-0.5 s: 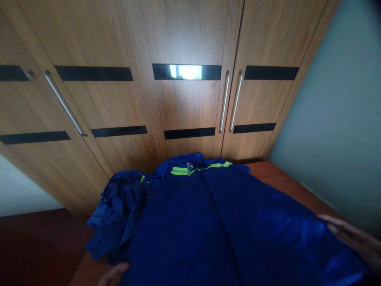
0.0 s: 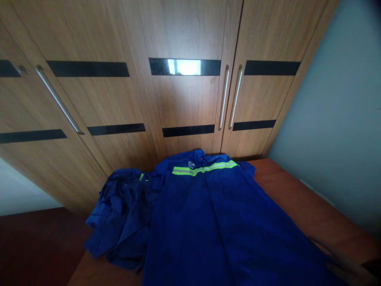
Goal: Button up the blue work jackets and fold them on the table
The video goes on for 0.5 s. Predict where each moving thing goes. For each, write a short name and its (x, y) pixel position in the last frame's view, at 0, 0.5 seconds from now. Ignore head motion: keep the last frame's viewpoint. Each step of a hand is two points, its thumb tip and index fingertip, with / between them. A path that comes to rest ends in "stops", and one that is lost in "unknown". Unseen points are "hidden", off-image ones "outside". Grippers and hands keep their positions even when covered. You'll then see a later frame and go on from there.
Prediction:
left hand: (151, 242)/(153, 237) (157, 227)/(158, 229)

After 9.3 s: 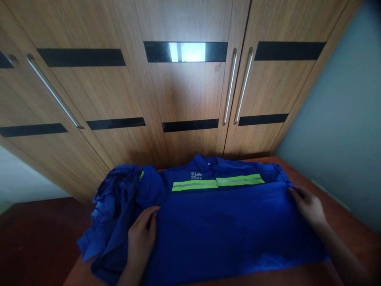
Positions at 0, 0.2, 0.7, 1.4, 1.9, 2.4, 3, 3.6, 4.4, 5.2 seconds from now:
blue work jacket with reflective stripe: (221, 218) (221, 219) (222, 219) (223, 220) (225, 216) (225, 212) (224, 212) (226, 216) (230, 225) (230, 221)
left hand: (156, 214)/(160, 208) (158, 213)/(163, 208) (163, 216)/(166, 209) (205, 233)/(205, 210) (190, 170)/(189, 168) (198, 164)/(196, 163) (193, 160)/(198, 154) (217, 195)/(214, 182) (189, 183)/(187, 173) (198, 191)/(198, 182)
right hand: (289, 191)/(287, 188) (285, 192)/(283, 190) (281, 193)/(280, 190) (258, 207)/(262, 195) (222, 160)/(221, 157) (221, 154)/(220, 153) (226, 156)/(227, 158) (227, 180)/(229, 171) (220, 169)/(218, 168) (203, 163)/(201, 162)

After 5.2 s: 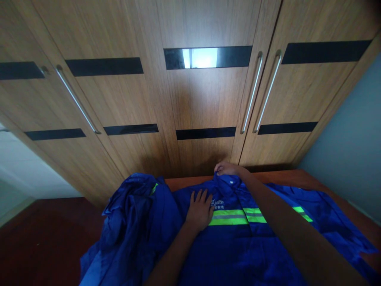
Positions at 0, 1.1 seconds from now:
left hand: (214, 207)/(213, 195) (204, 186)/(203, 180)
right hand: (218, 174)/(215, 172) (234, 165)/(233, 163)

